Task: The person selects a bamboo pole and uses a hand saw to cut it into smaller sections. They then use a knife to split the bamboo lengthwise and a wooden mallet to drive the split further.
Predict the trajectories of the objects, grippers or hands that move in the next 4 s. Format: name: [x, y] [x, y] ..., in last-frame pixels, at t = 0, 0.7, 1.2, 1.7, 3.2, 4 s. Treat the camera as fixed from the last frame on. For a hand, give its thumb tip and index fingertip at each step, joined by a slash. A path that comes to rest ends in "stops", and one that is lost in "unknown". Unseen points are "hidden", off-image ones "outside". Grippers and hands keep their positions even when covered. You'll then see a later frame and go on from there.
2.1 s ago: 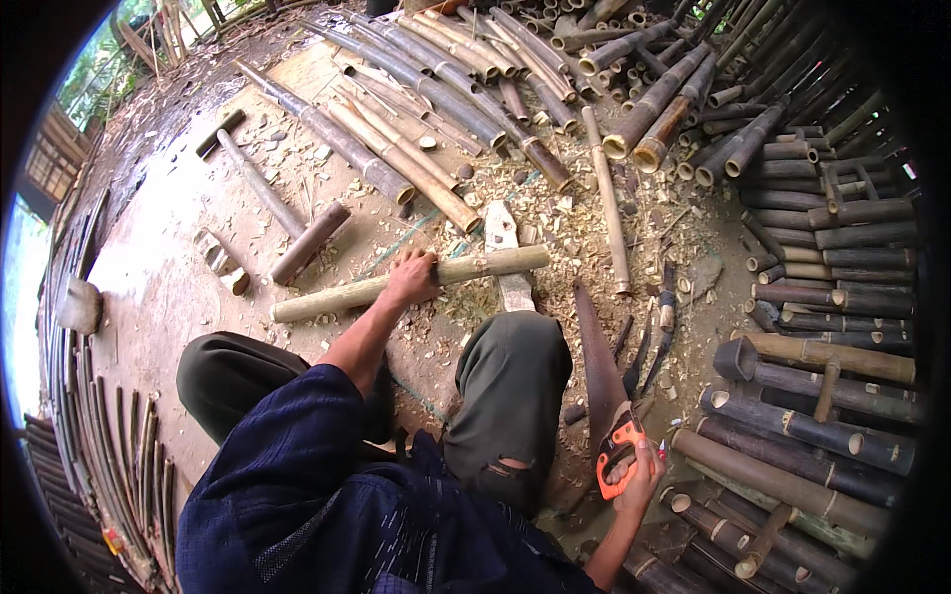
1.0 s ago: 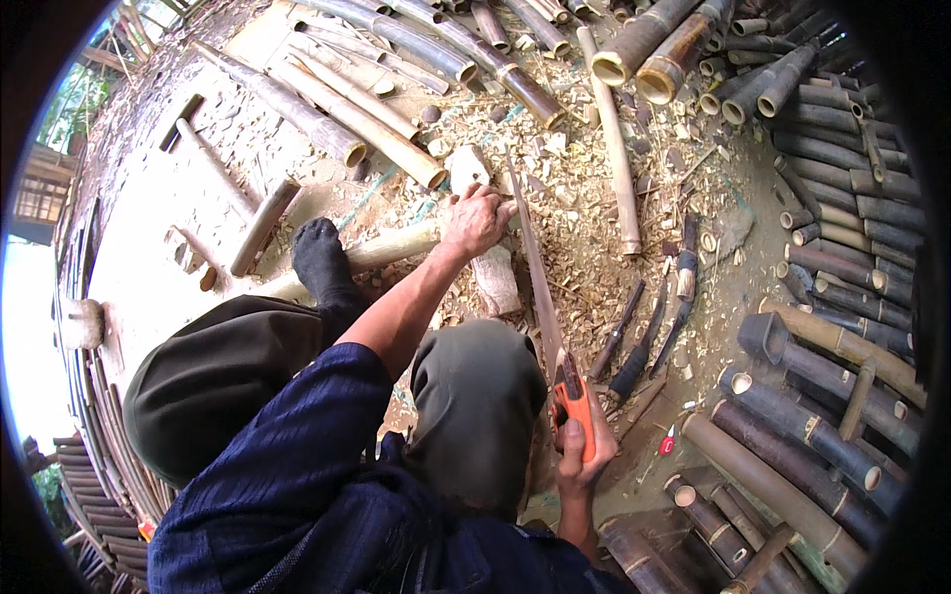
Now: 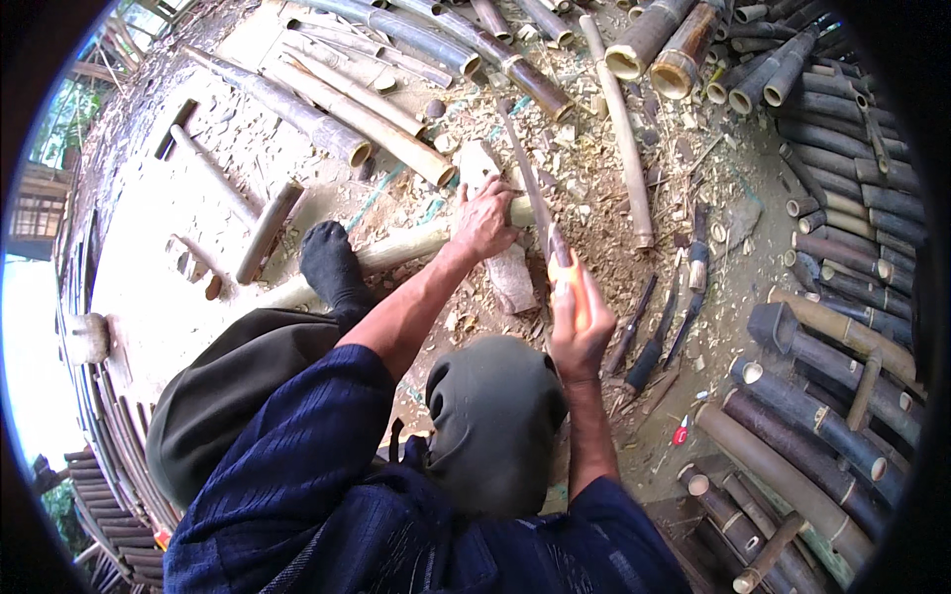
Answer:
hand saw with orange handle: [541, 215] [547, 249] [551, 306] [562, 324] [594, 368] [583, 339]
thick greenish bamboo pole: [401, 248] [397, 246] [389, 248] [390, 242] [422, 257] [510, 195]
left hand: [505, 235]/[502, 198] [504, 230]/[504, 196] [500, 227]/[497, 193] [501, 228]/[494, 191] [356, 302]/[356, 277] [518, 213]/[496, 208]
right hand: [561, 306]/[561, 284] [575, 320]/[579, 294] [580, 389]/[582, 358] [580, 406]/[585, 376] [529, 344]/[535, 326] [634, 244]/[632, 246]

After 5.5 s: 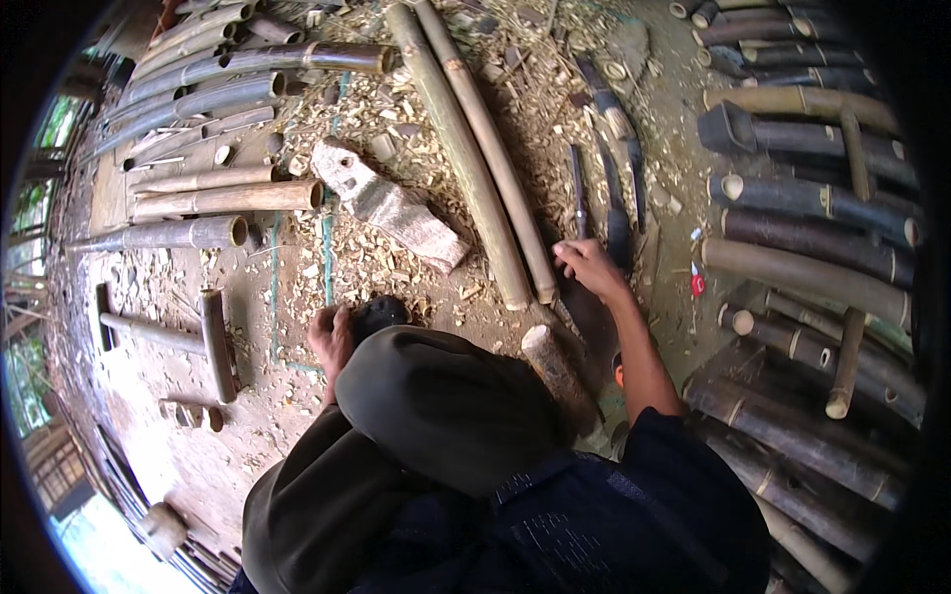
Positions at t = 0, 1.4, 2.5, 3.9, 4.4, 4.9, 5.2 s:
hand saw with orange handle: [594, 330] [594, 330] [594, 330] [594, 330] [604, 339] [491, 257] [480, 277]
slender tan bamboo pole: [490, 148] [490, 120] [418, 136] [317, 281] [319, 271] [328, 287] [327, 287]
pale notched wooden block: [389, 205] [389, 205] [389, 205] [391, 208] [392, 225] stops
left hand: [349, 301]/[349, 306] [356, 313]/[356, 316] [294, 218]/[301, 217] [339, 199]/[325, 157] [415, 189]/[391, 162] [429, 195]/[401, 186] [421, 177]/[407, 193]
right hand: [559, 248]/[557, 257] [489, 116]/[512, 109] [393, 83]/[416, 84] [631, 380]/[647, 372] [667, 377]/[656, 363] [599, 334]/[589, 292] [574, 333]/[571, 289]

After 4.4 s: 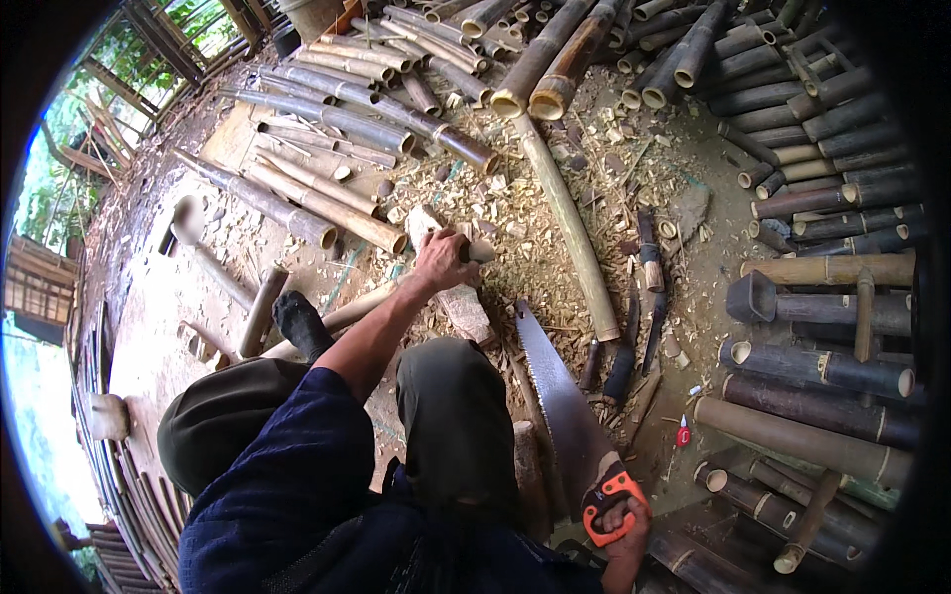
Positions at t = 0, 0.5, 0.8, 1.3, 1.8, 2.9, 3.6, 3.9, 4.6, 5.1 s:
hand saw with orange handle: [568, 423] [529, 321] [519, 333] [508, 310] [503, 328] [501, 303] [517, 351] [515, 380] [488, 285] [490, 280]
slender tan bamboo pole: [374, 300] [376, 316] [375, 316] [380, 316] [370, 321] [382, 317] [381, 316] stops
left hand: [476, 273]/[466, 244] [484, 281]/[466, 266] [484, 265]/[469, 274] [487, 265]/[471, 273] [475, 293]/[461, 271] stops
right hand: [626, 504]/[621, 489] [567, 423]/[573, 393] [548, 415]/[560, 385] [528, 372]/[537, 345] [520, 396]/[527, 368] [516, 360]/[521, 339] [526, 400]/[536, 370] [541, 438]/[551, 406] [503, 349]/[512, 326] [510, 359]/[520, 333]

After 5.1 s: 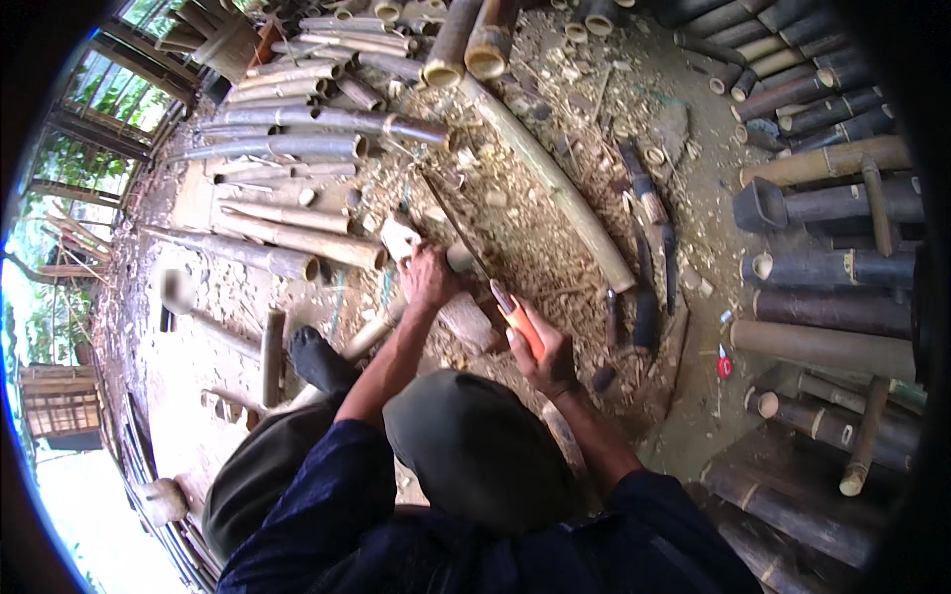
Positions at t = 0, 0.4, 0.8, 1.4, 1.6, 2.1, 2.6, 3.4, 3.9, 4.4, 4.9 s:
hand saw with orange handle: [475, 264] [585, 153] [593, 154] stops
thick greenish bamboo pole: [554, 178] [554, 178] [519, 149] [378, 323] [343, 405] [344, 389] [409, 362] [441, 181] [491, 175] stops
slender tan bamboo pole: [377, 327] [374, 337] [381, 340] [386, 333] [386, 333] [386, 333] [386, 333] [386, 333] [387, 342] [378, 367] [385, 364]
long knife with black handle: [646, 285] [646, 285] [646, 285] [646, 285] [646, 285] [646, 285] [646, 285] [646, 285] [649, 275] [618, 295] [500, 275]
left hand: [470, 278]/[449, 257] [473, 277]/[452, 254] [479, 273]/[451, 246] [221, 397]/[225, 395] [292, 441]/[288, 439] [302, 434]/[285, 431] [291, 444]/[278, 434] [310, 345]/[286, 315] [414, 330]/[392, 314] [387, 355]/[373, 328] [395, 355]/[383, 344]
right hand: [520, 341]/[523, 310] [609, 227]/[614, 193] [579, 237]/[596, 208] [548, 322]/[527, 286] [478, 350]/[445, 325] [449, 359]/[420, 332] [434, 403]/[419, 381] [538, 308]/[562, 275] [645, 302]/[670, 289] [628, 341]/[629, 348] [525, 320]/[529, 300]

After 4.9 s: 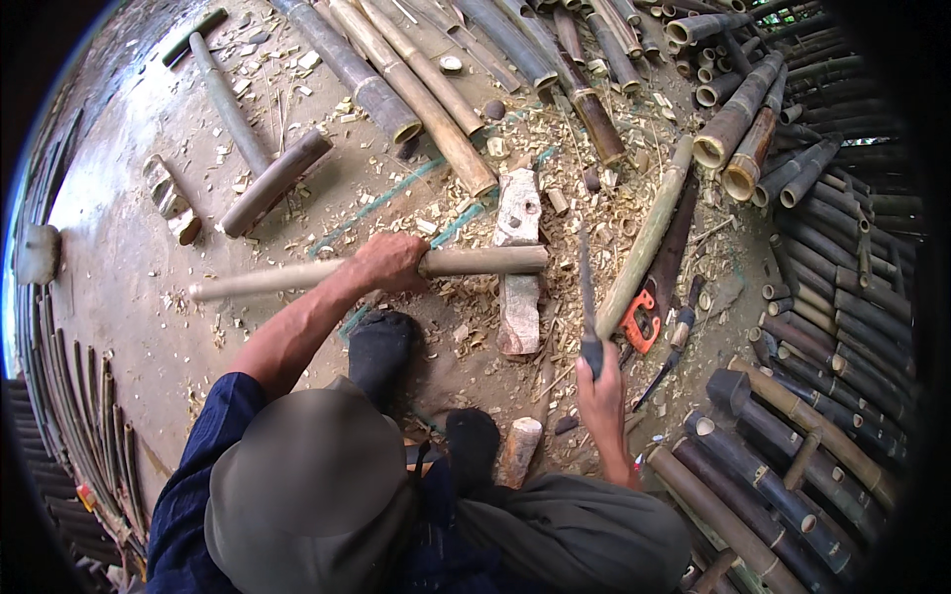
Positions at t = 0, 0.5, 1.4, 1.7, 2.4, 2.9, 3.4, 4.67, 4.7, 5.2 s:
long knife with black handle: [588, 309] [549, 250] [551, 250] [560, 246] [540, 237] [541, 220] [567, 245] [557, 218] [563, 219] [575, 252]
left hand: [420, 283]/[413, 263] [421, 258]/[419, 245] [429, 281]/[421, 264] [421, 271]/[414, 252] [432, 280]/[421, 251] [425, 271]/[418, 258] [425, 257]/[424, 249] [431, 261]/[428, 259] [432, 261]/[429, 258] [431, 287]/[435, 254]
right hand: [581, 358]/[590, 344] [562, 293]/[575, 283] [572, 296]/[585, 287] [559, 285]/[578, 276] [559, 285]/[576, 270] [559, 284]/[577, 271] [567, 292]/[585, 281] [566, 283]/[586, 269] [569, 285]/[586, 272] [574, 303]/[588, 291]

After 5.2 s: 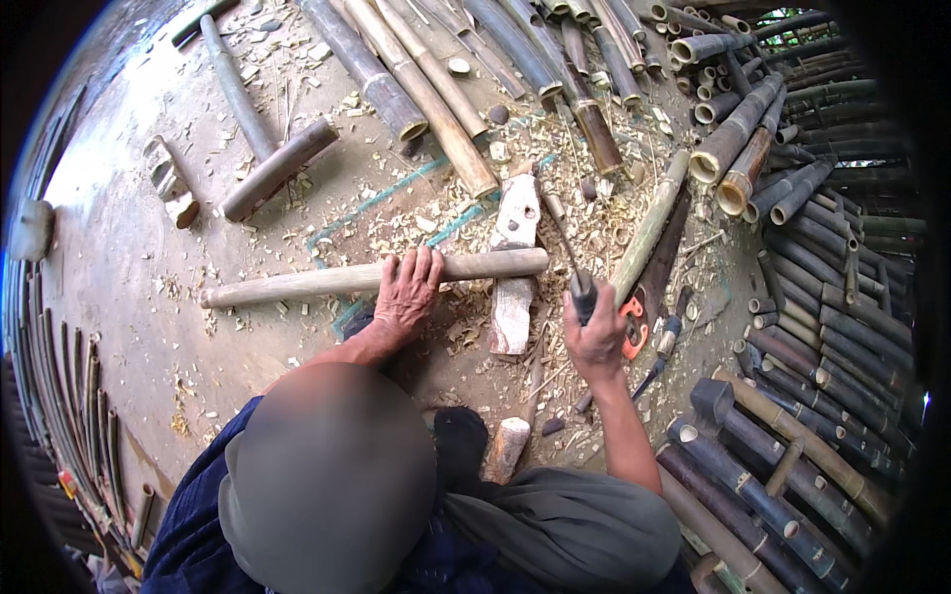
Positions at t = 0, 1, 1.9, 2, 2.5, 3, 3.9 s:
slender tan bamboo pole: [374, 276] [241, 79] [374, 145] [378, 151] [383, 175] [391, 194] [400, 177]
long knife with black handle: [571, 255] [560, 316] [540, 270] [537, 265] [540, 243] [557, 225] [531, 276]
pale notched wooden block: [514, 266] [513, 299] [511, 250] stops
left hand: [427, 285]/[433, 253] [234, 13]/[242, 7] [435, 143]/[413, 115] [439, 151]/[412, 121] [444, 171]/[408, 136] [449, 216]/[421, 162] [425, 182]/[397, 132]
right hand: [567, 305]/[581, 294] [536, 376]/[560, 355] [523, 318]/[540, 307] [520, 318]/[534, 307] [527, 300]/[535, 299] [530, 299]/[543, 295] [509, 298]/[527, 289]

